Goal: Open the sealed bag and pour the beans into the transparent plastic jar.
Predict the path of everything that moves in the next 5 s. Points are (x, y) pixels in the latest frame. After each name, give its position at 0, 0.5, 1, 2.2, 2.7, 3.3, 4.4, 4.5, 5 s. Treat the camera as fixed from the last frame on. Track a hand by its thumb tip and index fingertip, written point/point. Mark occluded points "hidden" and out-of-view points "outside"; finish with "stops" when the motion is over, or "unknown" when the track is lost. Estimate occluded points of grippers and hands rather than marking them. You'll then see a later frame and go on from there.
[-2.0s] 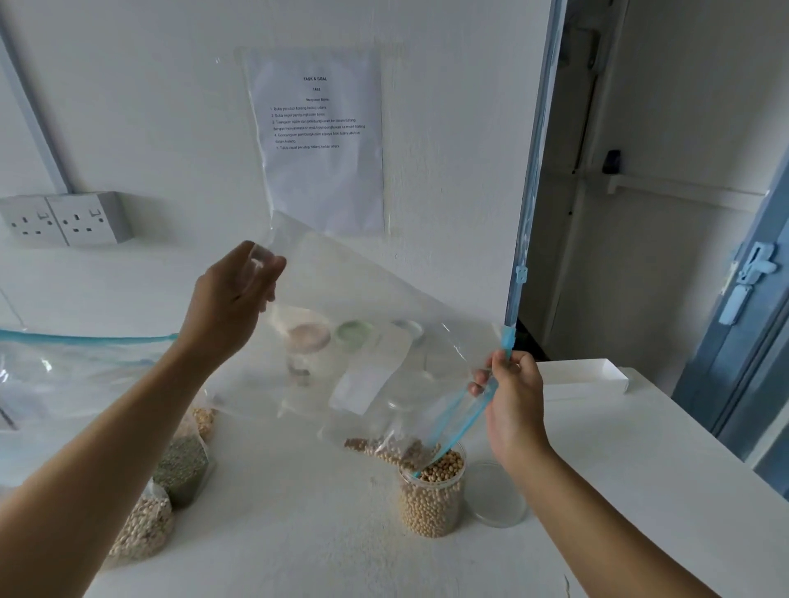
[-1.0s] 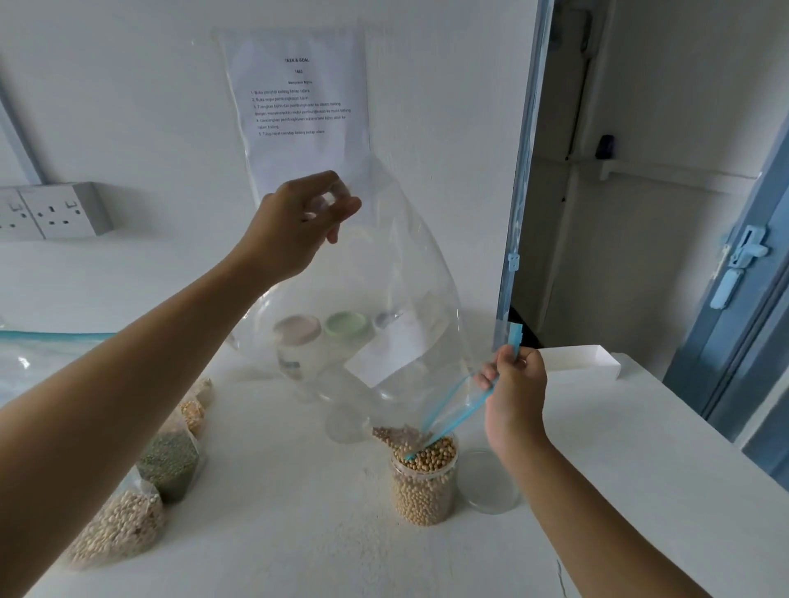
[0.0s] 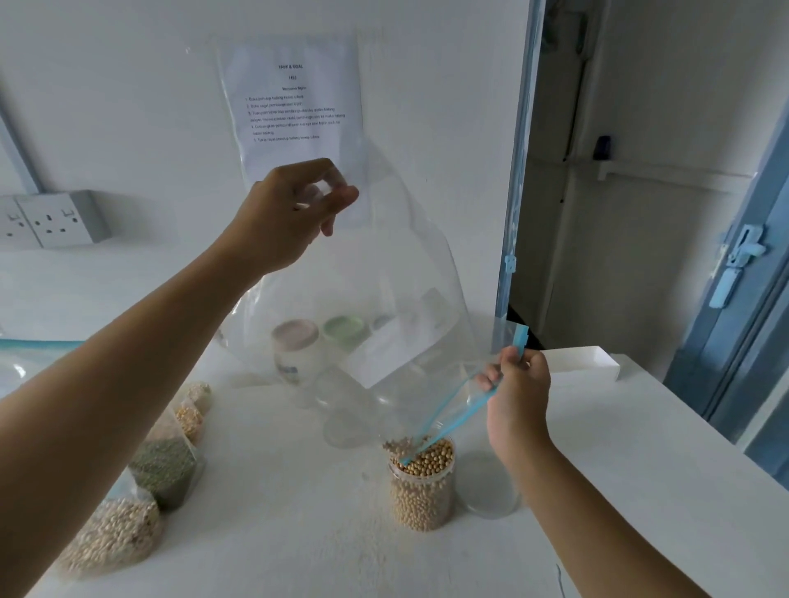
clear zip bag for soybeans: (366, 308) (379, 309) (379, 300) (377, 312) (384, 310) (422, 299) (361, 319) (351, 327) (339, 356)
left hand: (355, 185)/(340, 207) (393, 187)/(373, 205) (391, 175)/(370, 195) (247, 331)/(244, 316) (267, 304)/(276, 303) (331, 256)/(330, 265) (234, 366)/(251, 366) (238, 399)/(255, 402) (234, 429)/(251, 425)
right hand: (511, 347)/(505, 356) (520, 369)/(510, 373) (518, 361)/(508, 365) (509, 364)/(506, 369) (511, 369)/(508, 371) (512, 388)/(516, 384) (491, 298)/(485, 298) (467, 282)/(460, 283) (450, 279)/(444, 292)

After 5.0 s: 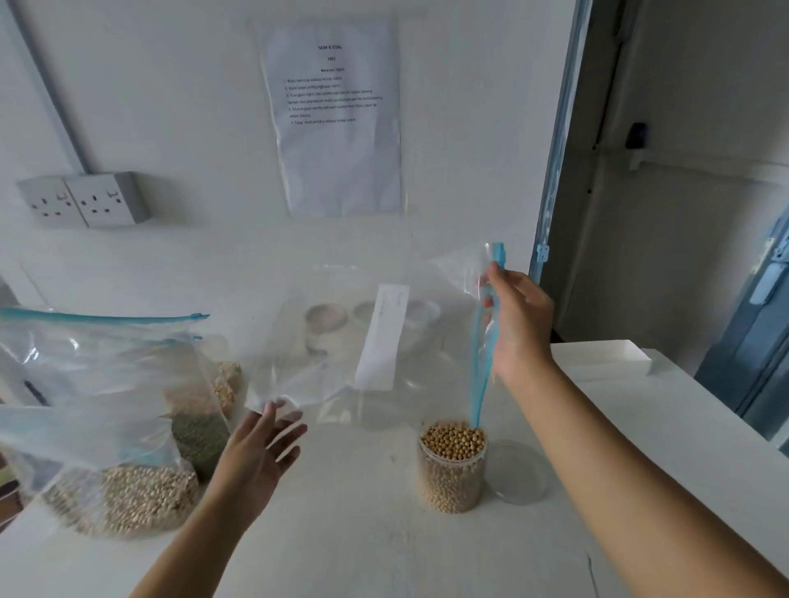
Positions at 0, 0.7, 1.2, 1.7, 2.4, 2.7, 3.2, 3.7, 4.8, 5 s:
clear zip bag for soybeans: (376, 339) (420, 321) (430, 322) (407, 348) (375, 397) (360, 412) (384, 377) (449, 385) (538, 421) (561, 444)
left hand: (272, 406)/(288, 404) (320, 275)/(337, 275) (356, 256)/(372, 255) (263, 327)/(290, 318) (294, 471)/(280, 511) (310, 345)/(315, 351) (388, 224)/(389, 243) (450, 191)/(437, 244) (482, 259)/(493, 285) (504, 297)/(515, 316)
right hand: (491, 265)/(484, 278) (549, 347)/(542, 348) (544, 374)/(547, 373) (539, 302)/(534, 303) (418, 293)/(416, 299) (385, 301)/(384, 306) (393, 246)/(403, 254) (452, 207)/(451, 213) (585, 302)/(598, 318) (623, 331)/(627, 344)

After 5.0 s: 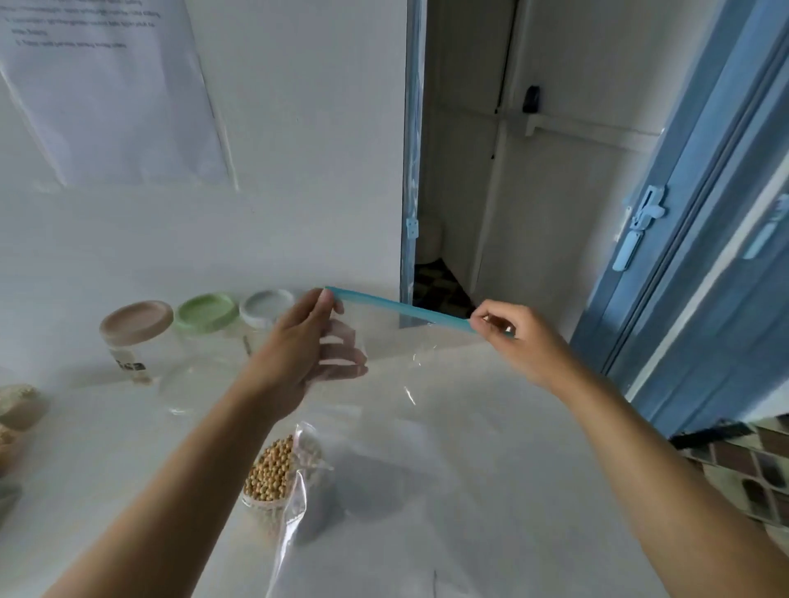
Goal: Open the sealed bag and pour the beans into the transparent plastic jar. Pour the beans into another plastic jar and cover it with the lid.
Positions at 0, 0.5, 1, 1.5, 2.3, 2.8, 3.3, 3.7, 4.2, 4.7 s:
clear zip bag for soybeans: (413, 450) (503, 473) (507, 477) (503, 466) stops
clear plastic jar of soybeans: (281, 491) (281, 491) (281, 491) (281, 491) (281, 491) (281, 491) (281, 491) (281, 491) (289, 487) (189, 517)
clear round jar lid: (370, 480) (370, 480) (370, 480) (370, 480) (370, 480) (370, 480) (370, 480) (370, 480) (350, 482) (246, 452)
long white tray: (443, 348) (443, 348) (443, 348) (443, 348) (458, 336) (458, 350) (457, 376) stops
left hand: (328, 292)/(342, 315) (435, 398)/(394, 343) (442, 438)/(444, 426) (489, 457)/(456, 411) (465, 409)/(437, 387) (433, 423)/(424, 416) (426, 435)/(424, 428) (365, 425)/(364, 422) (307, 519)/(265, 433) (180, 561)/(168, 460)
right hand: (473, 320)/(474, 335) (509, 341)/(508, 352) (481, 405)/(482, 396) (471, 412)/(470, 376) (488, 355)/(477, 352) (506, 370)/(484, 362) (489, 400)/(479, 382) (408, 426)/(402, 426) (349, 528)/(345, 469) (230, 443)/(258, 406)

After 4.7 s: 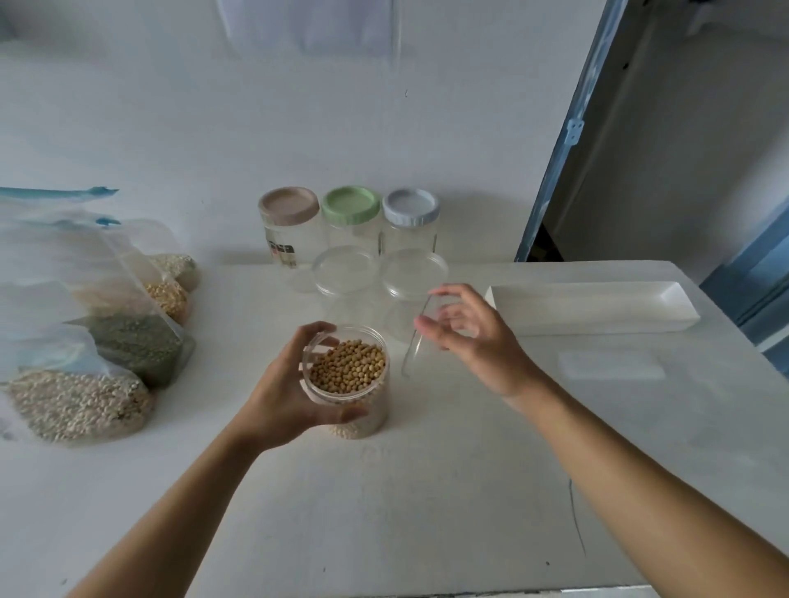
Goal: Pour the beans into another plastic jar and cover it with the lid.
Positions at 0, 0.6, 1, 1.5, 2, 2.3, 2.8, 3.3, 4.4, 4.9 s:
clear plastic jar of soybeans: (349, 385) (350, 395) (346, 390) (347, 388) (348, 391) (348, 388) (348, 391) (347, 386) (284, 358) (253, 312)
clear round jar lid: (419, 335) (355, 357) (338, 366) (335, 359) (333, 363) (335, 361) (336, 364) (337, 359) (276, 330) (245, 286)
left hand: (363, 416)/(337, 332) (360, 413)/(339, 335) (363, 400)/(344, 337) (357, 401)/(347, 338) (358, 410)/(347, 346) (359, 403)/(346, 336) (360, 407)/(344, 344) (362, 409)/(345, 334) (263, 340)/(276, 322) (243, 300)/(256, 291)
right hand: (417, 323)/(426, 296) (350, 396)/(367, 333) (345, 405)/(289, 339) (307, 392)/(328, 333) (333, 408)/(288, 347) (296, 370)/(345, 311) (319, 402)/(300, 336) (306, 395)/(326, 322) (295, 362)/(306, 328) (265, 316)/(284, 298)

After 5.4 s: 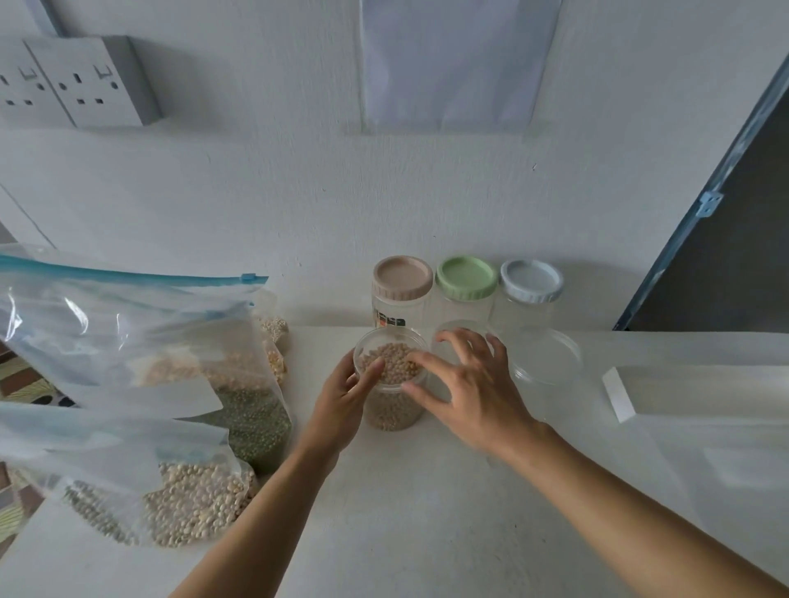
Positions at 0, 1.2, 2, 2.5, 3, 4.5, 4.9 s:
empty clear plastic jar: (466, 358) (432, 507) (437, 520) (438, 524) (442, 520) (542, 507) (542, 507)
clear round jar lid: (466, 335) (441, 477) (447, 496) (451, 497) (456, 498) (609, 508) (636, 555)
left hand: (379, 363)/(385, 352) (478, 542)/(435, 458) (463, 560)/(447, 468) (470, 558)/(452, 463) (470, 560)/(451, 457) (549, 567)/(507, 432) (404, 461)/(405, 441)
right hand: (409, 380)/(417, 355) (419, 531)/(413, 452) (415, 530)/(405, 464) (423, 547)/(402, 473) (432, 552)/(406, 470) (596, 472)/(583, 451) (485, 408)/(485, 419)

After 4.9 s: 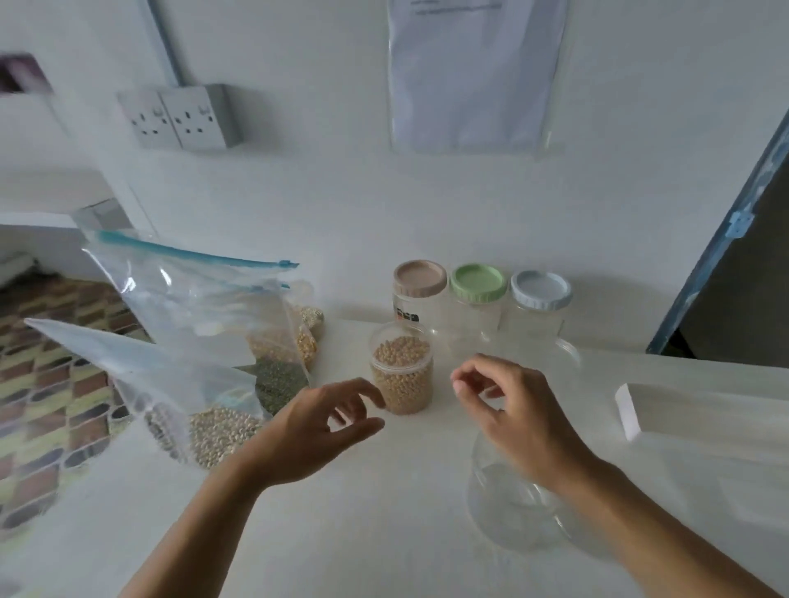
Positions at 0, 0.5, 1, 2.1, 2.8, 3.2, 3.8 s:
zip bag of white beans: (185, 407) (185, 407) (173, 406) (146, 383) (282, 393) (291, 406) (305, 409)
left hand: (382, 418)/(388, 404) (153, 417)/(169, 399) (107, 353)/(111, 330) (105, 299)/(115, 289) (238, 303)/(239, 272) (388, 291)/(388, 269) (401, 277)/(400, 268)
right hand: (458, 385)/(455, 392) (174, 408)/(181, 347) (195, 404)/(177, 366) (217, 285)/(221, 278) (352, 261)/(369, 252) (389, 286)/(376, 269) (403, 287)/(395, 276)

